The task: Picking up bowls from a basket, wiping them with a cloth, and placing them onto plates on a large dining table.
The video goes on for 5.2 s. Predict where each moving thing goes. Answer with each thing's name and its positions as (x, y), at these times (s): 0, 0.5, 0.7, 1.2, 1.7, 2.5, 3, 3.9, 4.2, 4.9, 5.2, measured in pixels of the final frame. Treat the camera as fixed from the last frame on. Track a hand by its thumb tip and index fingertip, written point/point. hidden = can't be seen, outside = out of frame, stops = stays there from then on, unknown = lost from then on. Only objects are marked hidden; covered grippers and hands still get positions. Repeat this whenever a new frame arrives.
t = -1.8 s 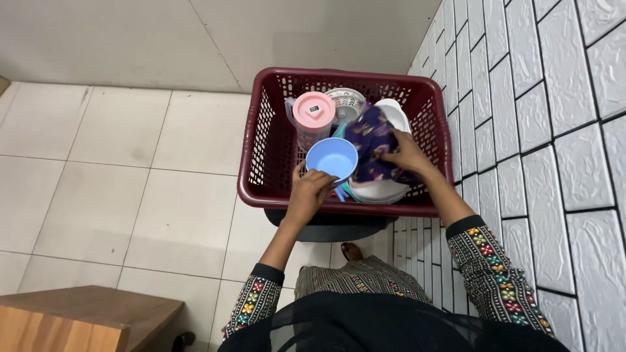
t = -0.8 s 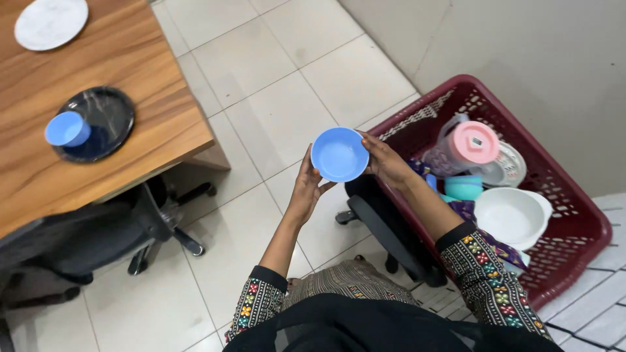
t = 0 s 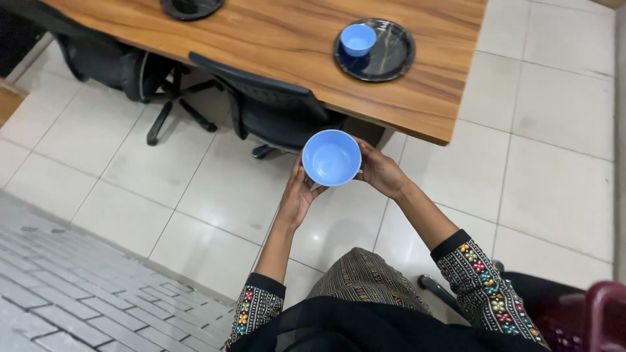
blue plastic bowl: (332, 157) (201, 127) (169, 107) (98, 62) (103, 21) (184, 2) (194, 5) outside outside outside hidden
left hand: (300, 166)/(307, 149) (187, 146)/(191, 136) (157, 128)/(161, 122) (89, 83)/(101, 85) (99, 39)/(109, 40) (182, 20)/(192, 22) (191, 23)/(202, 30) (202, 31)/(215, 37) (226, 46)/(238, 53) (300, 160)/(308, 175) (335, 252)/(339, 269)
right hand: (367, 139)/(345, 138) (231, 112)/(219, 114) (199, 97)/(190, 100) (140, 62)/(132, 67) (144, 27)/(139, 29) (210, 11)/(210, 6) (219, 15)/(219, 13) (231, 29)/(232, 25) (250, 45)/(252, 45) (322, 223)/(329, 217) (345, 329)/(353, 324)

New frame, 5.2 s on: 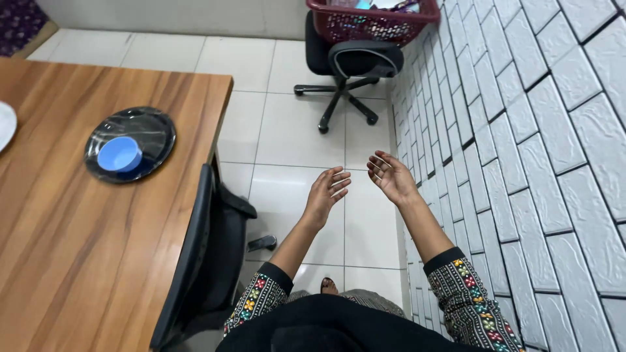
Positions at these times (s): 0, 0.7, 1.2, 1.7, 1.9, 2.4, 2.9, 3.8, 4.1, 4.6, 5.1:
blue plastic bowl: hidden hidden hidden hidden hidden hidden hidden hidden hidden (339, 35) (356, 12)
purple floral cloth: hidden outside outside outside outside (384, 4) outside outside outside outside outside
left hand: (329, 170)/(341, 169) (366, 83)/(375, 87) (381, 46)/(388, 52) (387, 21)/(393, 26) (376, 17)/(381, 22) (363, 5)/(368, 10) (376, 4)/outside (350, 0)/outside (373, 29)/(374, 24) (344, 42)/(339, 40) (354, 14)/(353, 19)
right hand: (384, 155)/(378, 153) (415, 86)/(410, 84) (421, 51)/(416, 50) (424, 21)/(419, 19) (406, 19)/(400, 20) (390, 46)/(391, 42) outside outside/(390, 2) outside outside outside

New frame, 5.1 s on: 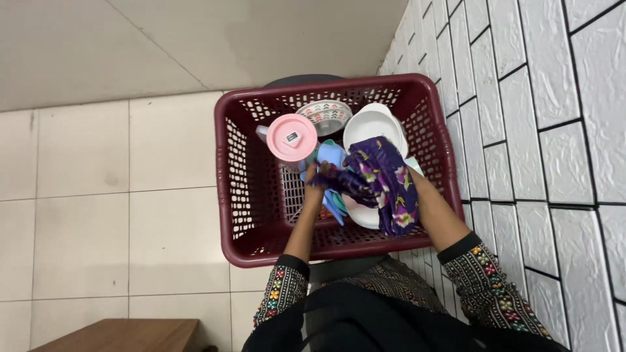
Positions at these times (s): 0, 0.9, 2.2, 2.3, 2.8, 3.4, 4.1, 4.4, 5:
blue plastic bowl: (330, 156) hidden (324, 181) (323, 178) (310, 174) (306, 173) (284, 199) (296, 213) (298, 208)
purple floral cloth: (379, 181) (284, 203) (349, 182) (357, 194) (349, 178) (333, 210) (323, 211) (298, 221) (323, 231)
left hand: (326, 165)/(326, 163) (290, 187)/(305, 178) (332, 209)/(333, 194) (340, 217)/(333, 183) (338, 213)/(334, 196) (268, 183)/(255, 158) (280, 217)/(288, 182) (278, 206)/(307, 187) (302, 243)/(285, 178)
right hand: (386, 134)/(376, 133) (285, 189)/(283, 167) (322, 174)/(311, 160) (334, 165)/(319, 158) (343, 168)/(326, 166) (341, 164)/(324, 160) (361, 164)/(338, 151) (307, 220)/(296, 205) (307, 240)/(304, 200)

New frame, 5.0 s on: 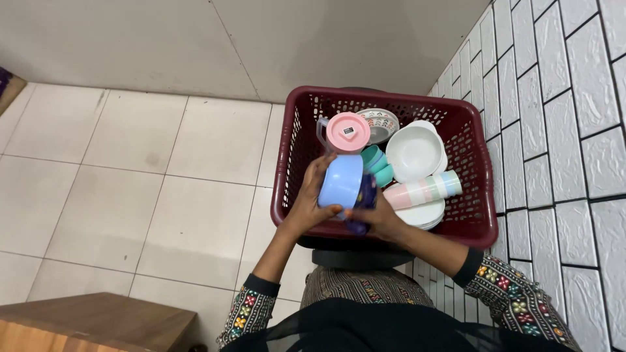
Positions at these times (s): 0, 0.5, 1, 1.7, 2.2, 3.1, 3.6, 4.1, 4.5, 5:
blue plastic bowl: (341, 183) (338, 190) (342, 170) (340, 173) (335, 182) (318, 187) (330, 183) (331, 195) (331, 186) (354, 192)
purple floral cloth: (365, 200) (346, 209) (372, 180) (370, 181) (351, 183) (335, 182) (354, 189) (346, 209) (376, 162) (427, 177)
left hand: (344, 211)/(333, 155) (329, 179)/(340, 169) (346, 204)/(327, 149) (333, 203)/(325, 143) (314, 167)/(336, 171) (305, 172)/(341, 175) (311, 185)/(329, 176) (326, 201)/(326, 169) (301, 183)/(331, 177) (321, 179)/(354, 180)
right hand: (346, 213)/(345, 180) (338, 237)/(337, 196) (362, 169)/(345, 164) (358, 177)/(346, 167) (353, 200)/(340, 184) (353, 193)/(342, 182) (354, 192)/(346, 188) (343, 211)/(334, 191) (396, 167)/(379, 163) (434, 182)/(444, 170)

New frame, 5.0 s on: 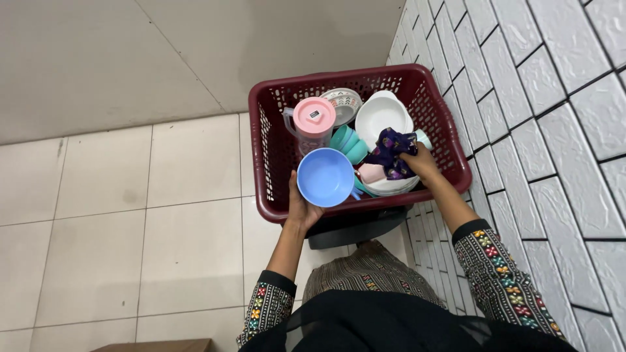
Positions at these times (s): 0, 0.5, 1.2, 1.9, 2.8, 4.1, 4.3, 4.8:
blue plastic bowl: (326, 177) (366, 155) (269, 280) outside outside outside hidden hidden
purple floral cloth: (393, 153) (392, 191) (392, 191) hidden hidden hidden hidden hidden
left hand: (291, 171)/(324, 167) (319, 161)/(351, 152) (255, 292)/(261, 266) outside outside outside unknown
right hand: (400, 155)/(407, 143) (383, 141)/(363, 136) (276, 226)/(267, 230) outside outside outside unknown

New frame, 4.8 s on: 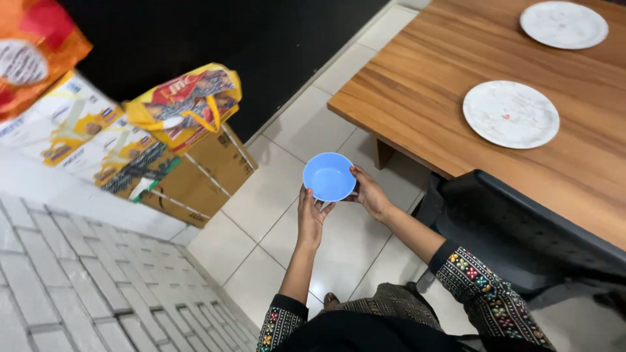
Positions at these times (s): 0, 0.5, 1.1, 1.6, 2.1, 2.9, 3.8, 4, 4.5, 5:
blue plastic bowl: (330, 177) (375, 82) (452, 43) (471, 58) (484, 56) (490, 41) (492, 60) hidden hidden hidden
left hand: (308, 190)/(310, 178) (353, 99)/(355, 91) (435, 65)/(437, 63) (455, 70)/(455, 74) (468, 68)/(470, 79) (495, 67)/(500, 74) outside outside outside outside
right hand: (353, 169)/(341, 170) (400, 89)/(391, 92) (487, 62)/(469, 74) (501, 87)/(482, 95) (508, 86)/(494, 96) (535, 94)/(520, 103) outside outside outside outside

